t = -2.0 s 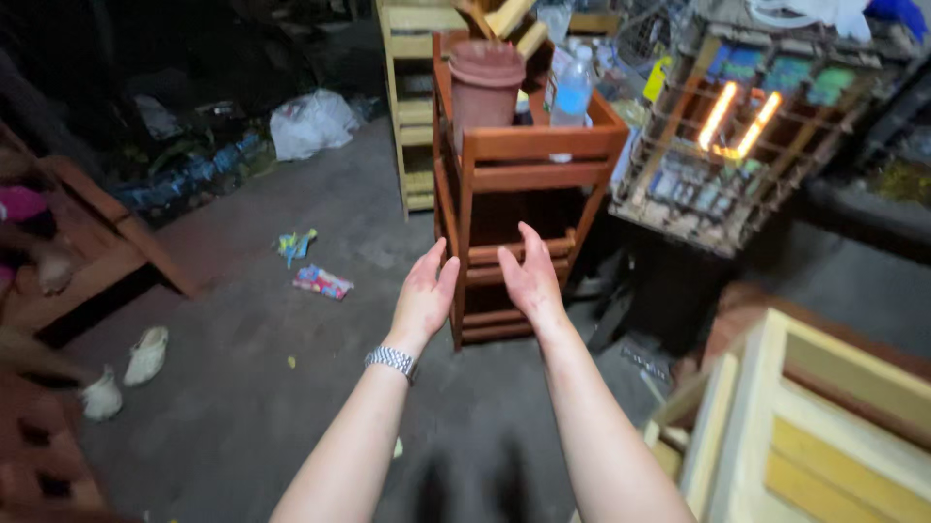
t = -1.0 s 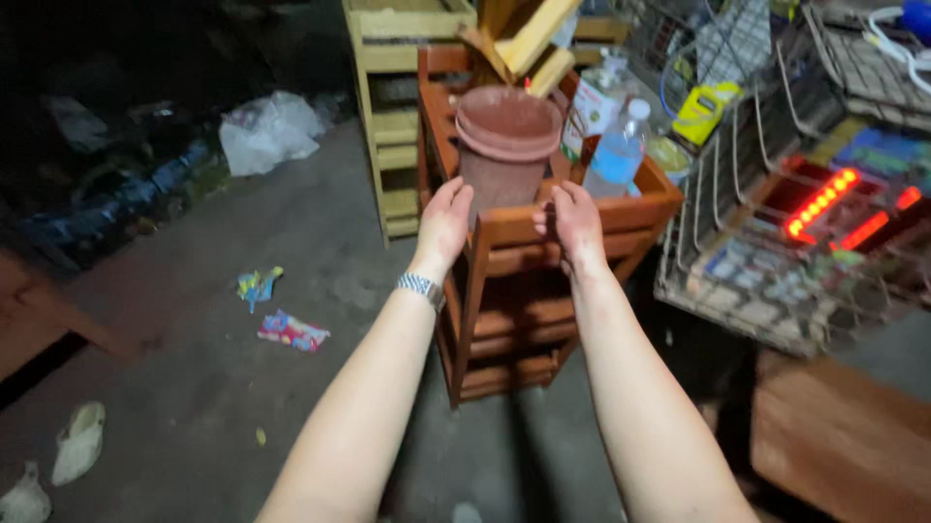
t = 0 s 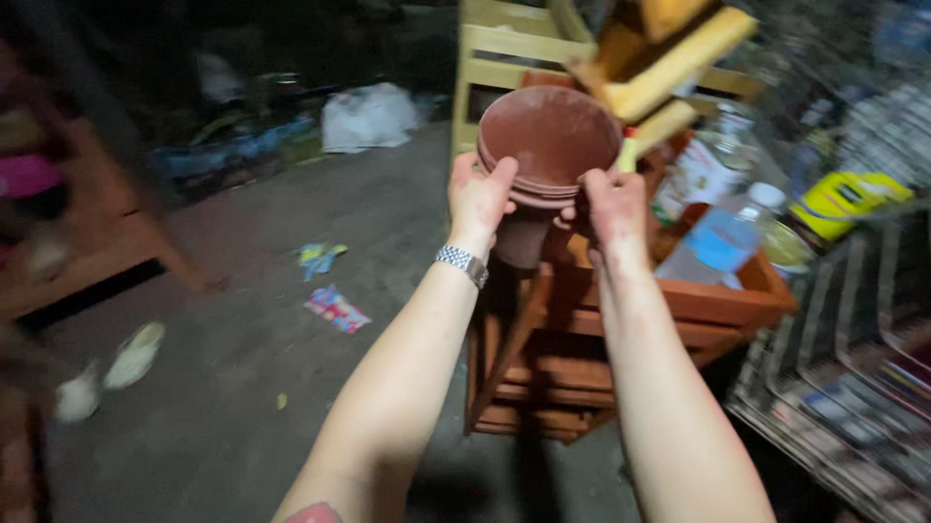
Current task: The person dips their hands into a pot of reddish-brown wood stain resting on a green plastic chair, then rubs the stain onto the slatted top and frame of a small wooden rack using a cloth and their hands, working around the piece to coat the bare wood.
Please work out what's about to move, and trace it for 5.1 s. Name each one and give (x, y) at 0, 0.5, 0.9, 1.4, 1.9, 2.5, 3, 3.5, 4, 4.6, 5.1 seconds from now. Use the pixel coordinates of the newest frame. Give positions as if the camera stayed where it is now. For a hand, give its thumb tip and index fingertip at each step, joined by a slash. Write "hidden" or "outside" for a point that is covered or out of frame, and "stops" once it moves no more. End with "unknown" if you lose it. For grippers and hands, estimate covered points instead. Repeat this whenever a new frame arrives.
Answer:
reddish-brown plastic pot: (544, 167) (224, 254) outside outside outside outside outside outside outside hidden hidden
left hand: (512, 165)/(494, 161) (187, 272)/(159, 267) outside outside outside outside outside outside outside unknown
right hand: (586, 172)/(579, 188) (286, 233)/(291, 243) (18, 433)/(28, 428) outside outside outside outside outside outside unknown

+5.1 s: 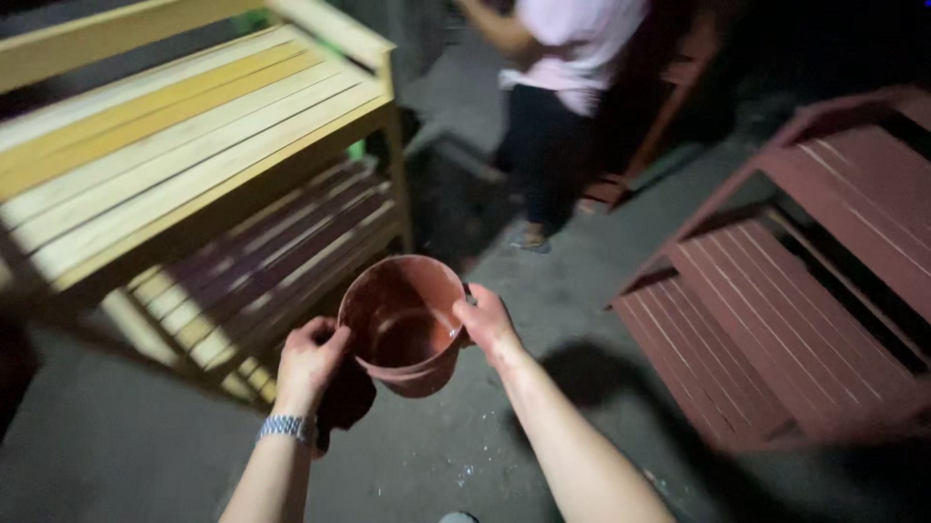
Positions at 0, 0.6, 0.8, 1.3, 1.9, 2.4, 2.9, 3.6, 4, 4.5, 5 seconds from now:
reddish-brown plastic pot: (404, 324) (603, 312) (665, 304) (750, 286) (627, 180) (546, 110) (503, 63) (404, 37) (362, 39) (334, 56) (323, 88)
brown stained cloth: (345, 397) (509, 345) (566, 333) (643, 307) (552, 226) (491, 165) (464, 124) hidden hidden (319, 86) (318, 103)
left hand: (345, 330)/(343, 332) (543, 286)/(528, 282) (601, 279)/(588, 276) (687, 257)/(672, 252) (579, 170)/(568, 175) (505, 109)/(498, 117) (465, 73)/(458, 82) (374, 51)/(364, 58) (337, 44)/(330, 53) (296, 72)/(290, 74) (309, 101)/(295, 98)
right hand: (458, 307)/(450, 299) (639, 318)/(629, 309) (694, 319)/(682, 308) (775, 309)/(775, 302) (656, 202)/(647, 197) (572, 126)/(567, 125) (524, 78)/(517, 78) (425, 51)/(423, 53) (381, 52)/(381, 53) (357, 62)/(362, 61) (344, 98)/(345, 110)

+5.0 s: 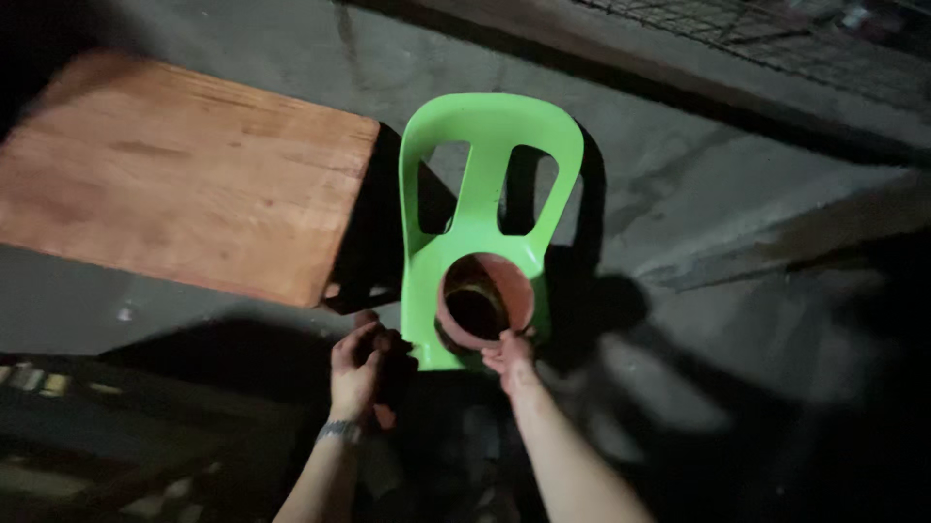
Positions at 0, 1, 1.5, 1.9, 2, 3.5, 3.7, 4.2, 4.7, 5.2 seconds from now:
reddish-brown plastic pot: (484, 302) (455, 278) stops
brown stained cloth: (394, 366) (465, 272) (460, 295) (454, 292) (454, 292) (475, 286) (467, 282) (459, 279) stops
left hand: (382, 353)/(375, 326) (448, 271)/(437, 255) (421, 298)/(420, 293) (415, 289)/(413, 281) (414, 285)/(411, 277) (446, 263)/(445, 260) (443, 265)/(439, 262) (453, 259)/(448, 263) (443, 257)/(444, 271) (444, 267)/(445, 271)
right hand: (503, 330)/(497, 332) (479, 301)/(489, 271) (467, 301)/(456, 284) (452, 307)/(445, 307) (451, 311)/(444, 311) (494, 290)/(486, 270) (479, 267)/(473, 257) (465, 260)/(456, 266) (458, 267)/(452, 271) (466, 273)/(464, 273)

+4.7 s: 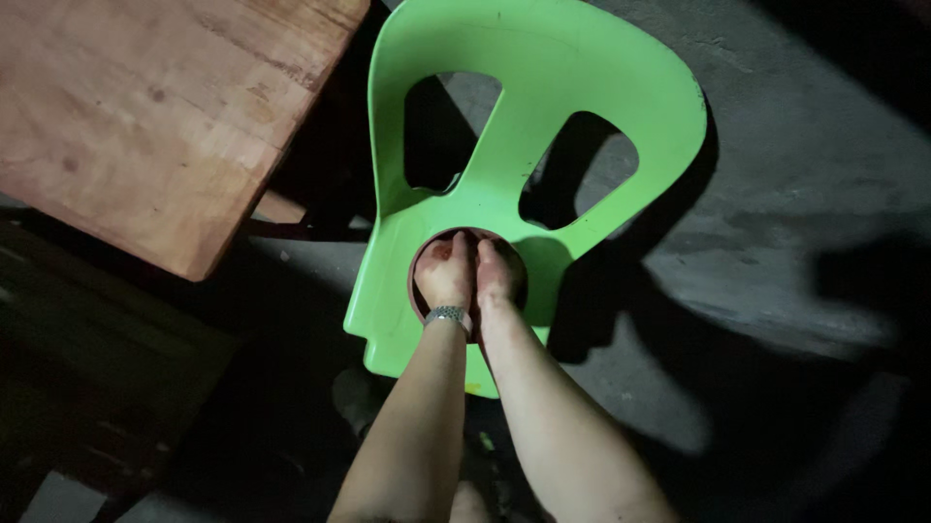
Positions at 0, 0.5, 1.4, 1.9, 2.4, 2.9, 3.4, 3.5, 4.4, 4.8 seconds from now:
brown stained cloth: (470, 254) (474, 262) (475, 272) (477, 271) (487, 281) (497, 289) (350, 312) (196, 329) hidden hidden
left hand: (461, 234)/(458, 250) (459, 244)/(461, 248) (451, 250)/(464, 259) (461, 266)/(479, 261) (444, 256)/(470, 253) (449, 254)/(456, 254) (166, 307)/(222, 249) outside unknown
right hand: (483, 237)/(474, 238) (489, 252)/(488, 247) (484, 256)/(495, 242) (460, 277)/(471, 258) (480, 271)/(495, 255) (540, 266)/(516, 255) (400, 277)/(367, 218) (290, 282)/(248, 234) unknown

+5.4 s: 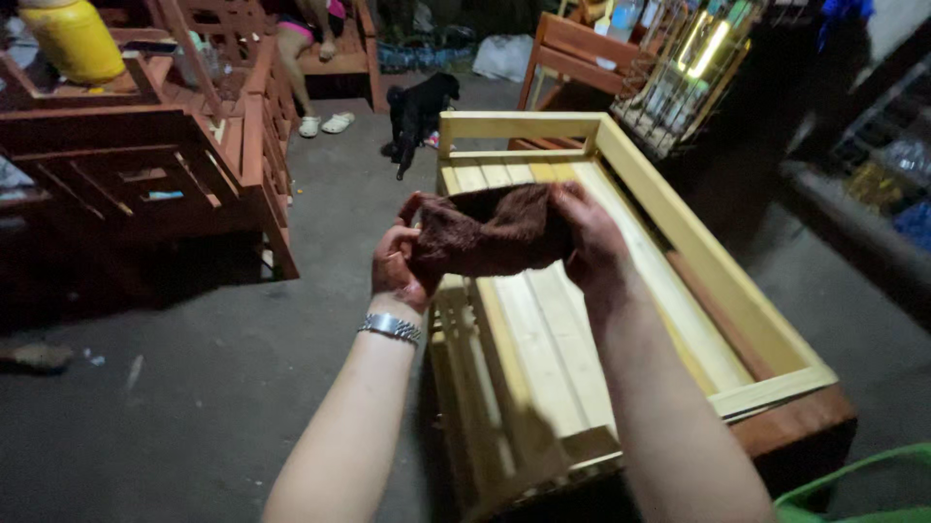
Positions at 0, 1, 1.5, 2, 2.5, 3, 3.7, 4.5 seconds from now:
brown stained cloth: (492, 232) (436, 219) (459, 196) (450, 191) (416, 203) (480, 216) (519, 200) (522, 174)
left hand: (420, 232)/(426, 196) (474, 163)/(489, 161) (447, 161)/(462, 158) (465, 112)/(475, 115) (442, 103)/(463, 124) (463, 195)/(465, 240) (468, 117)/(482, 113) (475, 86)/(485, 81)
right hand: (556, 189)/(544, 188) (491, 192)/(465, 175) (524, 168)/(492, 144) (510, 206)/(497, 180) (458, 199)/(473, 185) (528, 200)/(539, 180) (617, 259)/(644, 246) (670, 226)/(720, 209)

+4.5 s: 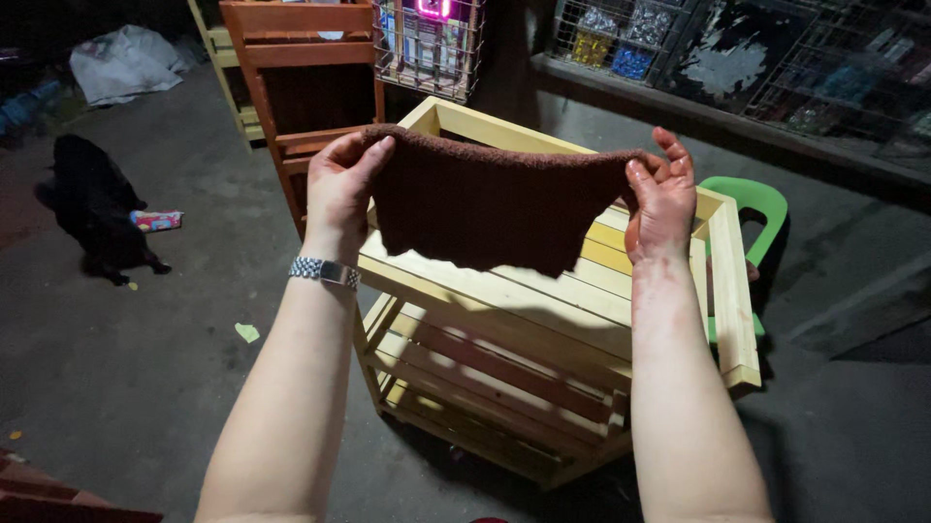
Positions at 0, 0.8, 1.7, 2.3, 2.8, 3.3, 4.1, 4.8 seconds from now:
brown stained cloth: (492, 200) (513, 241) (547, 219) (539, 243) (541, 246) (531, 263) (515, 238) (516, 304)
left hand: (386, 145)/(387, 133) (516, 186)/(517, 174) (563, 141)/(563, 124) (557, 222)/(546, 177) (567, 240)/(550, 178) (543, 216)/(544, 194) (485, 200)/(489, 178) (466, 332)/(474, 323)
right hand: (632, 168)/(657, 137) (545, 197)/(540, 172) (551, 262)/(556, 230) (571, 191)/(552, 185) (575, 224)/(567, 205) (585, 223)/(573, 203) (573, 230)/(583, 222) (545, 351)/(548, 338)

